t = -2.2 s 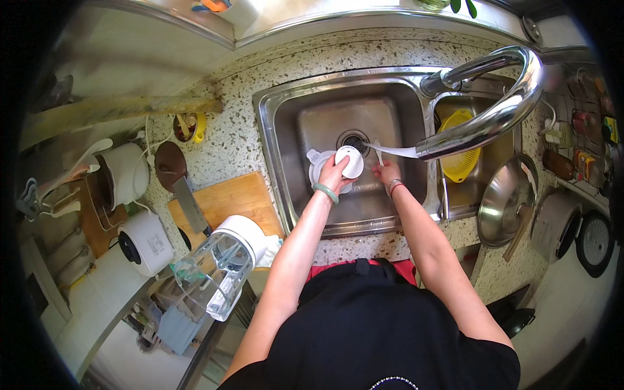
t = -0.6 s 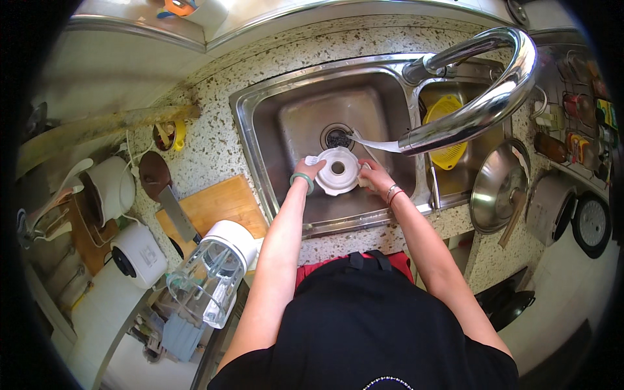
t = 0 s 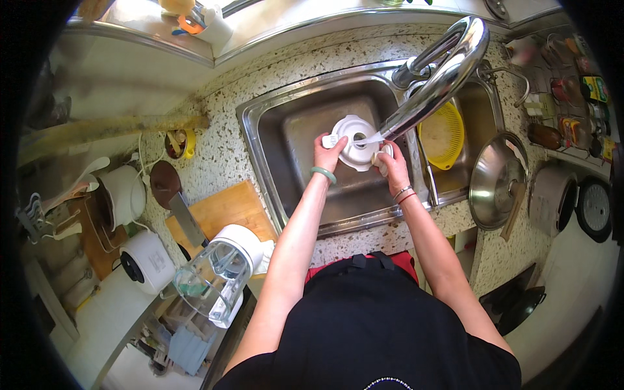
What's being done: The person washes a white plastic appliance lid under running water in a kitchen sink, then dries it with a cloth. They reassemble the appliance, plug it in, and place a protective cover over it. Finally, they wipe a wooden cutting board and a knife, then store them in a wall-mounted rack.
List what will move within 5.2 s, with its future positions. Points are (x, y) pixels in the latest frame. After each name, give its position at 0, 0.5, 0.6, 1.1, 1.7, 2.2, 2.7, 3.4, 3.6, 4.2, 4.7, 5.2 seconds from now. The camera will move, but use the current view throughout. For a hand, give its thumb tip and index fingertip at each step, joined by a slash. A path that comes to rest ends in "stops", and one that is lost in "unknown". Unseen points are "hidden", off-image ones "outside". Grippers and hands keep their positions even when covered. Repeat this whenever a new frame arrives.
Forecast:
white blender lid: (355, 142) (332, 155) (324, 152) (301, 167) (320, 199) (312, 193) (312, 188) (311, 189) (314, 189) (341, 197) (403, 207) (427, 155)
small round white lid cap: (383, 155) (367, 169) (361, 171) (358, 178) (336, 205) (323, 196) (318, 185) (317, 186) (320, 184) (347, 193) (409, 210) (432, 154)
white cleaning brush: (363, 157) (363, 157) (363, 157) (363, 157) (363, 157) (363, 157) (363, 157) (365, 147) (358, 165) (381, 141) (443, 110) (464, 62)
left hand: (344, 138)/(328, 134) (336, 154)/(313, 142) (329, 160)/(308, 142) (305, 171)/(288, 160) (298, 186)/(306, 175) (305, 187)/(304, 176) (286, 184)/(289, 177) (286, 184)/(290, 179) (290, 184)/(293, 178) (311, 181)/(321, 176) (407, 176)/(390, 142) (427, 121)/(408, 99)
right hand: (379, 153)/(383, 139) (362, 166)/(364, 155) (356, 165)/(357, 157) (361, 162)/(356, 158) (326, 226)/(322, 182) (313, 207)/(324, 171) (367, 158)/(363, 159) (368, 161)/(372, 157) (357, 165)/(359, 167) (388, 159)/(395, 159) (438, 134)/(426, 124) (449, 70)/(444, 63)

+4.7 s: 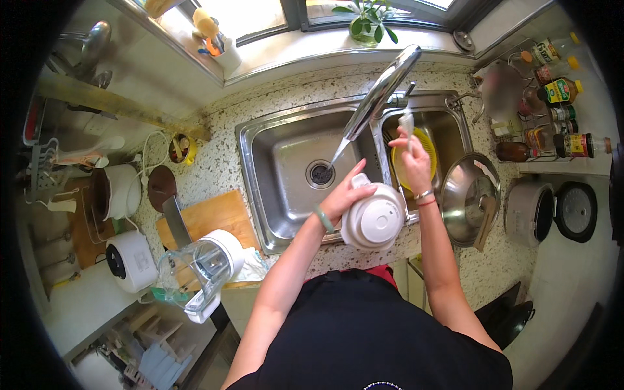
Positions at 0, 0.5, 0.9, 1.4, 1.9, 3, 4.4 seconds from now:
white blender lid: (373, 216) (395, 173) (390, 188) (320, 212) (317, 204) (306, 200) (284, 192)
small round white lid cap: (379, 220) (401, 172) (396, 188) (326, 209) (326, 203) (314, 198) (293, 185)
white cleaning brush: (408, 131) (433, 86) (447, 103) (209, 195) (194, 79) (201, 35) hidden
left hand: (375, 187)/(363, 162) (394, 141)/(381, 127) (389, 159)/(381, 145) (301, 192)/(305, 186) (304, 189)/(301, 182) (287, 187)/(290, 178) (265, 182)/(266, 172)
right hand: (405, 153)/(394, 144) (416, 99)/(411, 93) (425, 115)/(416, 110) (298, 150)/(297, 145) (246, 70)/(246, 66) (224, 35)/(228, 31) (286, 214)/(281, 160)

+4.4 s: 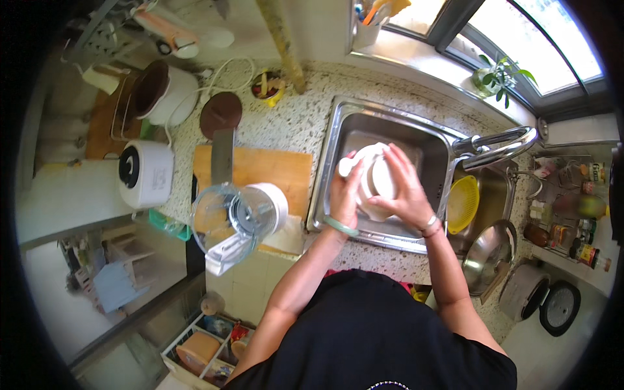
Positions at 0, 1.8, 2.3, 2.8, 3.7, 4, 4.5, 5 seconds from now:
white blender lid: (373, 180) (208, 236) (224, 229) (222, 225) (226, 223) (219, 229) (221, 228) (216, 232)
small round white lid cap: (385, 178) (202, 227) (215, 219) (220, 219) (225, 218) (217, 225) (218, 222) (211, 231)
left hand: (360, 162)/(357, 153) (170, 225)/(174, 194) (191, 217)/(195, 191) (192, 211)/(201, 184) (185, 217)/(201, 182) (243, 265)/(186, 230) (239, 249)/(201, 237) (226, 263)/(198, 247)
right hand: (370, 202)/(387, 151) (216, 236)/(200, 187) (211, 214)/(207, 188) (218, 210)/(213, 187) (233, 214)/(234, 183) (218, 222)/(217, 187) (214, 215)/(208, 192) (211, 212)/(198, 186)

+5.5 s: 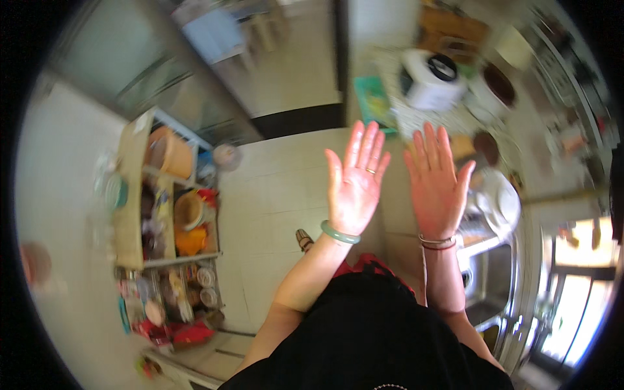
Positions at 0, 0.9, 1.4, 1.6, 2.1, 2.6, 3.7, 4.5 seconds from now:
white drying cloth: hidden (142, 121) (142, 121) (142, 121) (147, 122) (172, 96) (486, 225) (513, 189)
left hand: (323, 149)/(360, 122) (126, 157)/(133, 138) (121, 141)/(128, 130) (127, 138)/(135, 132) (137, 129)/(145, 127) (169, 96)/(175, 93) (466, 228)/(480, 223) (467, 216)/(467, 198)
right hand: (477, 162)/(438, 127) (167, 91)/(157, 102) (149, 97)/(143, 108) (149, 103)/(148, 113) (152, 112)/(154, 120) (177, 86)/(178, 90) (485, 229)/(492, 227) (512, 193)/(513, 193)

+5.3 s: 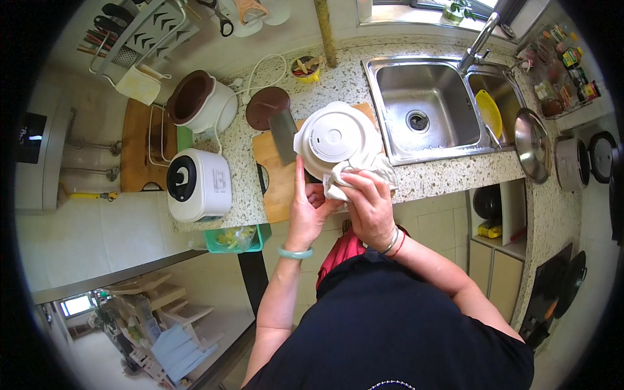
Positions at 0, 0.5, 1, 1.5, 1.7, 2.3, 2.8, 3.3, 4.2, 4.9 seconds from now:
white drying cloth: (349, 177) (334, 130) (338, 201) (368, 155) (371, 156) (345, 107) (286, 115) (255, 109) (319, 179) (394, 121)
left hand: (342, 197)/(298, 159) (353, 204)/(300, 145) (345, 190)/(298, 148) (358, 170)/(327, 122) (358, 173)/(334, 124) (357, 177)/(334, 124) (354, 169)/(312, 127) (273, 123)/(267, 103) (338, 203)/(329, 180) (347, 154)/(340, 124)
right hand: (352, 195)/(346, 180) (329, 166)/(324, 136) (346, 223)/(338, 210) (381, 176)/(379, 150) (381, 175)/(375, 151) (362, 112)/(343, 101) (291, 110)/(282, 108) (313, 136)/(308, 107) (328, 127)/(323, 108) (393, 136)/(396, 125)

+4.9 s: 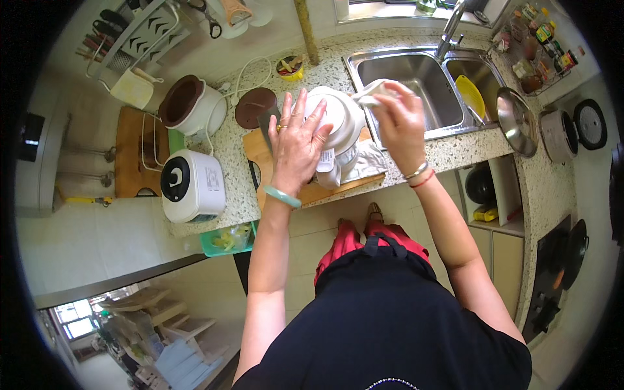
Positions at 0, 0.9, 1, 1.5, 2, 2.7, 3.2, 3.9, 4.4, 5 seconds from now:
white drying cloth: (373, 96) (379, 117) (348, 110) (298, 110) (340, 99) (295, 152) (301, 103) (314, 193) (278, 205) (252, 262)
left hand: (334, 131)/(325, 106) (338, 134)/(305, 100) (346, 145)/(297, 106) (350, 151)/(296, 108) (350, 151)/(296, 106) (278, 151)/(274, 130) (297, 105)/(299, 100) (297, 189)/(303, 186) (237, 206)/(258, 162) (239, 291)/(245, 272)
right hand: (375, 111)/(377, 100) (374, 133)/(375, 113) (353, 136)/(351, 112) (305, 100)/(302, 98) (351, 101)/(345, 93) (314, 147)/(296, 121) (320, 106)/(317, 92) (322, 102)/(319, 86) (277, 181)/(280, 164) (247, 234)/(243, 235)

